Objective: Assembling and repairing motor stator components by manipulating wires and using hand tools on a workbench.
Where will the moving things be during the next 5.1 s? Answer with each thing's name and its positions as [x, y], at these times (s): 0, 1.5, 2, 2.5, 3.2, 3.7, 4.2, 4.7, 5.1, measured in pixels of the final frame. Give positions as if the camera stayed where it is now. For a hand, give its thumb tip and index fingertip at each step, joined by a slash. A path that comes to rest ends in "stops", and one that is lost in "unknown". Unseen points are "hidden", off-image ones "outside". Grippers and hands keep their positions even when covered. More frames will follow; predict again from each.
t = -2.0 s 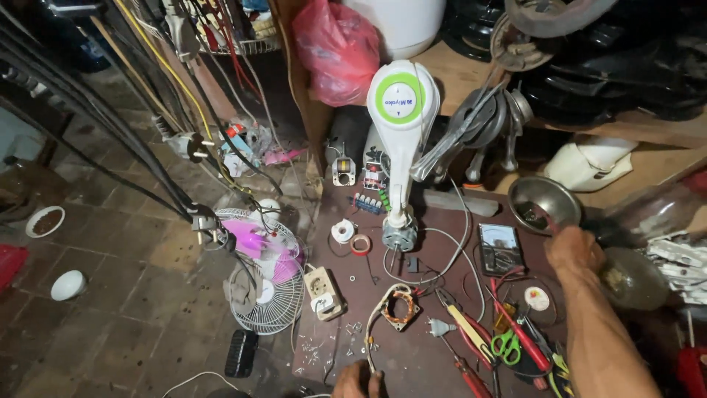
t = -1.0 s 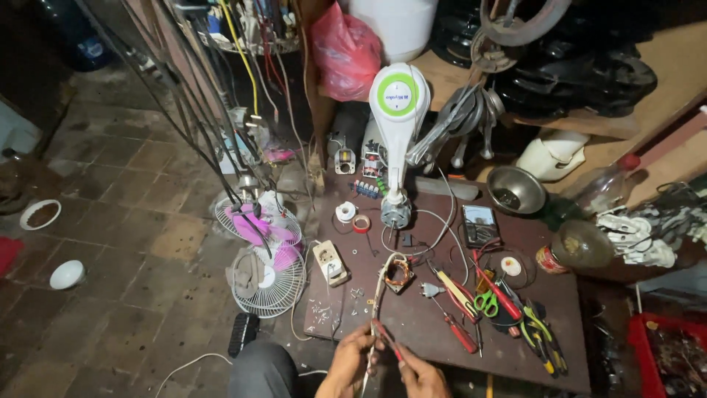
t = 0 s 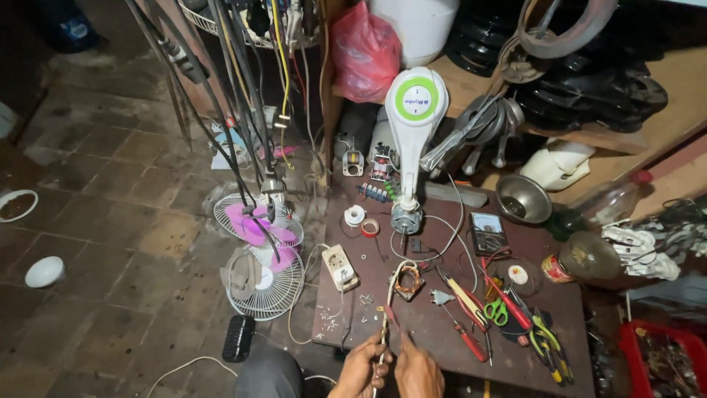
red utility knife: [397, 326] [389, 365] [392, 347] [395, 328] [402, 340] [391, 359] [390, 362] [396, 315] [398, 319]
white cable attached to motor stator: [387, 313] [378, 325] [382, 326] [386, 322] [383, 322] [380, 325] [382, 327] [382, 318] [379, 323]
left hand: [384, 351]/[390, 329] [381, 374]/[384, 347] [377, 374]/[385, 342] [381, 355]/[388, 334] [375, 352]/[386, 331] [368, 356]/[377, 342] [356, 335]/[372, 343] [375, 347]/[380, 345] [362, 343]/[374, 348]
right hand: [404, 353]/[401, 324] [401, 380]/[399, 363] unknown

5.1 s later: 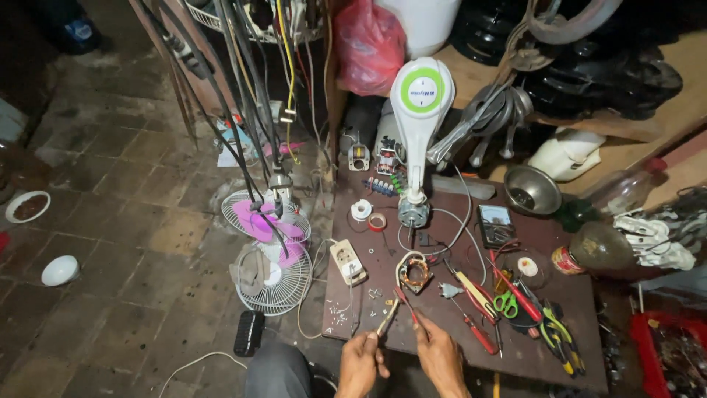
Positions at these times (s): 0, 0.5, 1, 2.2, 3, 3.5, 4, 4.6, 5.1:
red utility knife: [409, 308] [403, 337] [409, 340] [402, 346] [401, 356] [396, 356] [404, 360] [404, 293] [412, 300]
left hand: [374, 332]/[386, 337] [378, 334]/[389, 344] [376, 332]/[392, 336] [350, 321]/[394, 327] [349, 319]/[391, 326] [346, 319]/[389, 323] [349, 320]/[391, 335] [361, 324]/[386, 325] [370, 329]/[383, 328]
right hand: [419, 325]/[414, 311] [412, 362]/[410, 347] [414, 363]/[412, 350] [417, 370]/[412, 348] [421, 378]/[413, 356] [417, 378]/[412, 354] [419, 376]/[413, 357] [417, 314]/[412, 295] [422, 316]/[417, 305]

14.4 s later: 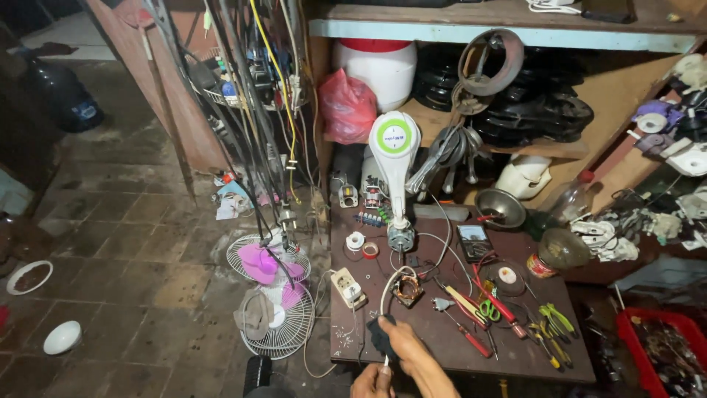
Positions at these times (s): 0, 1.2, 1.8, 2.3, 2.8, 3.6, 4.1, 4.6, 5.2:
white cable attached to motor stator: [383, 310] [381, 314] [389, 335] [385, 320] [387, 324] [389, 321] [389, 345] [381, 332] [392, 322]
black cloth: [380, 335] [379, 348] [386, 304] [391, 358] [392, 348] [399, 355] [390, 310] [398, 287] [402, 341]
right hand: [381, 317]/[377, 328] [378, 333]/[375, 347] [388, 289]/[396, 298] [382, 354]/[380, 373] [386, 331]/[390, 347] [391, 361]/[396, 376] [386, 314]/[386, 324] [390, 279]/[394, 302] [393, 337]/[395, 356]

